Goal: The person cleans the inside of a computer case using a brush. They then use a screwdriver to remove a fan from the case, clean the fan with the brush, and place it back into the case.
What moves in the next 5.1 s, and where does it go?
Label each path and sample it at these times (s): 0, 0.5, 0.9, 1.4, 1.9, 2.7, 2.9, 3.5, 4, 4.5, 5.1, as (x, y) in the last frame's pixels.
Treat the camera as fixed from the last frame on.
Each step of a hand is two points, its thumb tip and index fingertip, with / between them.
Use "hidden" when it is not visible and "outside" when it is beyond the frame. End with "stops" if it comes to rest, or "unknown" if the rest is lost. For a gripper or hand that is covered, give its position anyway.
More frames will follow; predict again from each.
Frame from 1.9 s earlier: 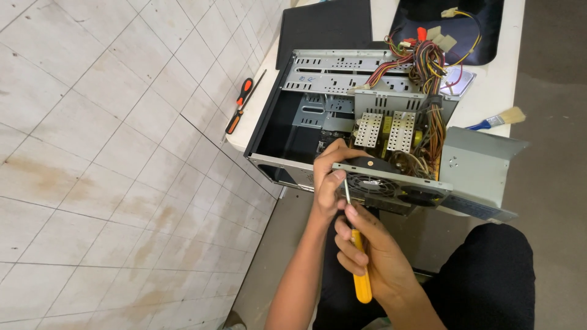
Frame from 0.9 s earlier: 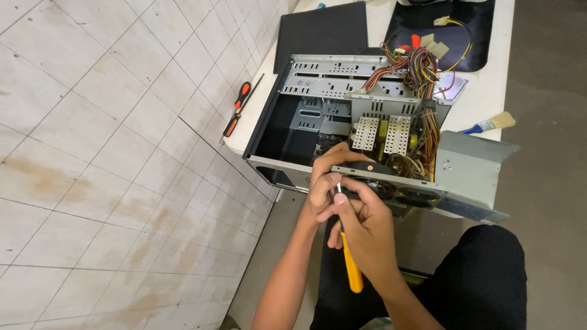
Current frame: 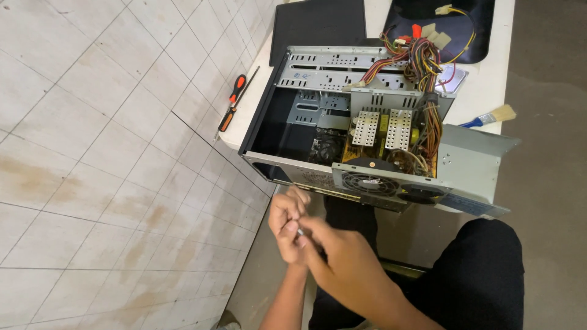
yellow-handled screwdriver: (304, 236) (345, 293) (390, 315) hidden hidden (461, 113) stops
black cooling fan: (371, 168) (371, 168) (371, 168) (371, 168) (378, 166) (375, 167) (375, 165) (374, 167) (368, 161) (368, 140) (394, 134)
open power supply unit with cables: (393, 145) (393, 145) (393, 145) (393, 145) (399, 139) (401, 139) (399, 140) (399, 140) (401, 138) (403, 136) (410, 149)
left hand: (292, 220)/(297, 220) (314, 262)/(310, 263) (292, 234)/(286, 228) (295, 170)/(299, 167) (385, 160)/(363, 169) (375, 158)/(366, 167) (374, 153)/(363, 164) (372, 162)/(370, 163) (371, 147)/(371, 152) (358, 133)/(368, 127) (420, 122)/(389, 124)
right hand: (303, 242)/(296, 227) (342, 295)/(336, 288) (367, 285)/(357, 293) (466, 306)/(440, 301) (449, 113)/(444, 114) (502, 103)/(508, 115) (427, 203)/(430, 176) (426, 206)/(430, 177) (427, 203)/(429, 178) (425, 203)/(429, 176) (427, 200)/(436, 152)

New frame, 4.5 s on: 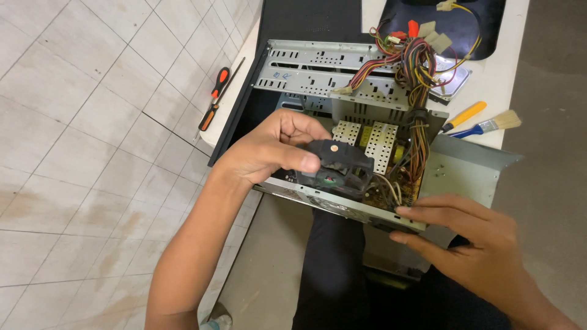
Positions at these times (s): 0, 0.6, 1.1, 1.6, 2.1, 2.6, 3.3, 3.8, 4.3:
blue and yellow paintbrush: (474, 130) (474, 130) (474, 130) (474, 130) (474, 130) (476, 130) outside (476, 320) (456, 289)
black cooling fan: (335, 168) (356, 172) (365, 157) (384, 136) (363, 154) (362, 167) (354, 196) (352, 191) (352, 190)
open power supply unit with cables: (376, 163) (380, 183) (388, 178) stops
left hand: (317, 167)/(333, 155) (382, 168)/(345, 166) (407, 162)/(386, 166) (404, 173)/(398, 93) (397, 212)/(389, 129) (389, 228)/(391, 150) (380, 243)/(374, 160) (374, 244)/(371, 160) (368, 241)/(367, 159)
right hand: (398, 240)/(403, 212) (399, 241)/(412, 184) (383, 179)/(402, 200) (402, 152)/(418, 190) (410, 163)/(385, 155) (486, 139)/(469, 127) outside (422, 291)/(413, 276) (418, 265)/(404, 244)

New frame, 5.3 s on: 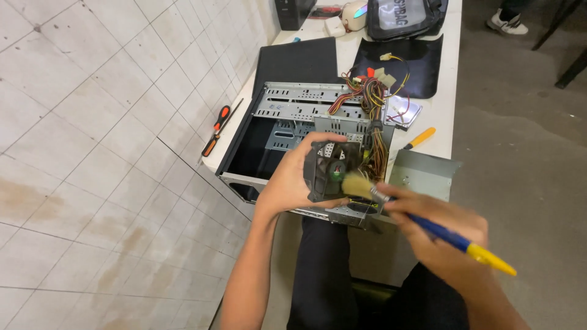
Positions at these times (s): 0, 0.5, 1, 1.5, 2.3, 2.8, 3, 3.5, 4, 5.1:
blue and yellow paintbrush: (427, 225) (430, 200) (428, 199) (426, 195) (445, 185) (475, 175) (421, 197) (405, 208) (426, 193) (424, 209)
right hand: (389, 215)/(385, 212) (397, 192)/(389, 185) (385, 192)/(381, 188) (386, 190)/(379, 184) (403, 173)/(391, 169) (439, 155)/(431, 156) (382, 182)/(380, 175) (374, 206)/(366, 190) (386, 182)/(380, 172) (387, 194)/(382, 192)

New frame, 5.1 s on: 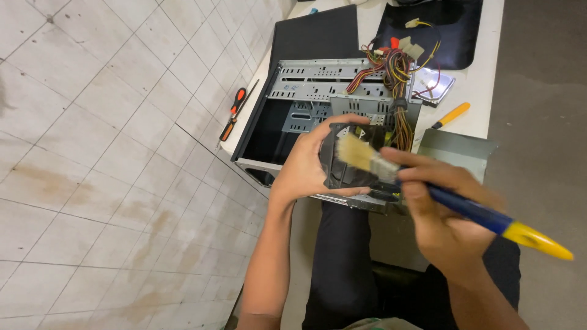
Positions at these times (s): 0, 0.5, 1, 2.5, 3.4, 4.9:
blue and yellow paintbrush: (448, 199) (466, 191) (463, 198) (440, 225) (426, 234) (451, 219)
right hand: (405, 181)/(400, 178) (424, 170)/(416, 171) (408, 191)/(411, 188) (400, 204)/(400, 202) (392, 201)/(385, 210) (406, 192)/(404, 191)

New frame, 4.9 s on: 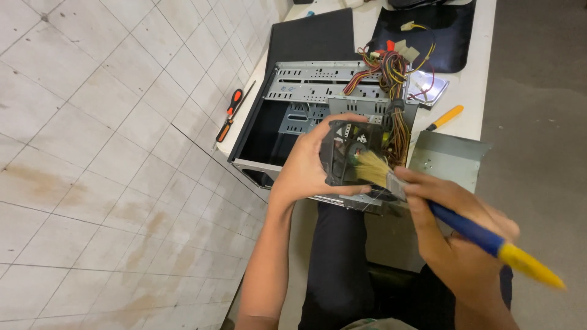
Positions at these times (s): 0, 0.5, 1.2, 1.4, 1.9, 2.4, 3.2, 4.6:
blue and yellow paintbrush: (451, 219) (445, 215) (456, 232) (473, 222) (438, 215) (482, 227) (502, 147) (464, 183)
right hand: (406, 192)/(405, 191) (397, 197)/(399, 191) (407, 209)/(406, 207) (424, 191)/(423, 198) (397, 194)/(394, 190) (438, 199)/(438, 198) (466, 121)/(465, 125) (416, 166)/(412, 161)

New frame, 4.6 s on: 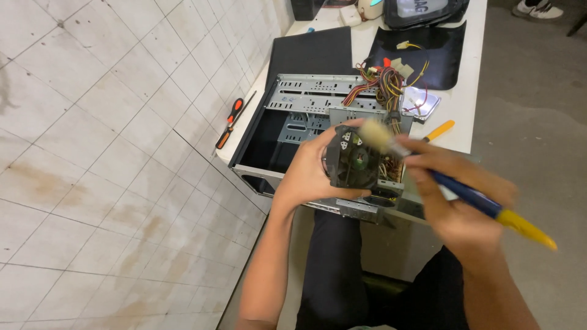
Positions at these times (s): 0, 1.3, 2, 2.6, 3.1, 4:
blue and yellow paintbrush: (452, 186) (446, 167) (461, 157) (553, 179) (563, 198) (492, 262)
black cooling fan: (353, 159) (351, 157) (399, 150) (400, 167) (395, 167) (396, 163)
left hand: (369, 194)/(365, 123) (367, 194)/(363, 130) (395, 207)/(377, 121) (396, 203)/(380, 147) (394, 200)/(376, 147) (400, 197)/(376, 147)
right hand: (409, 170)/(405, 165) (408, 161)/(398, 161) (430, 144)/(427, 128) outside/(563, 137) outside/(565, 190) (464, 272)/(463, 238)

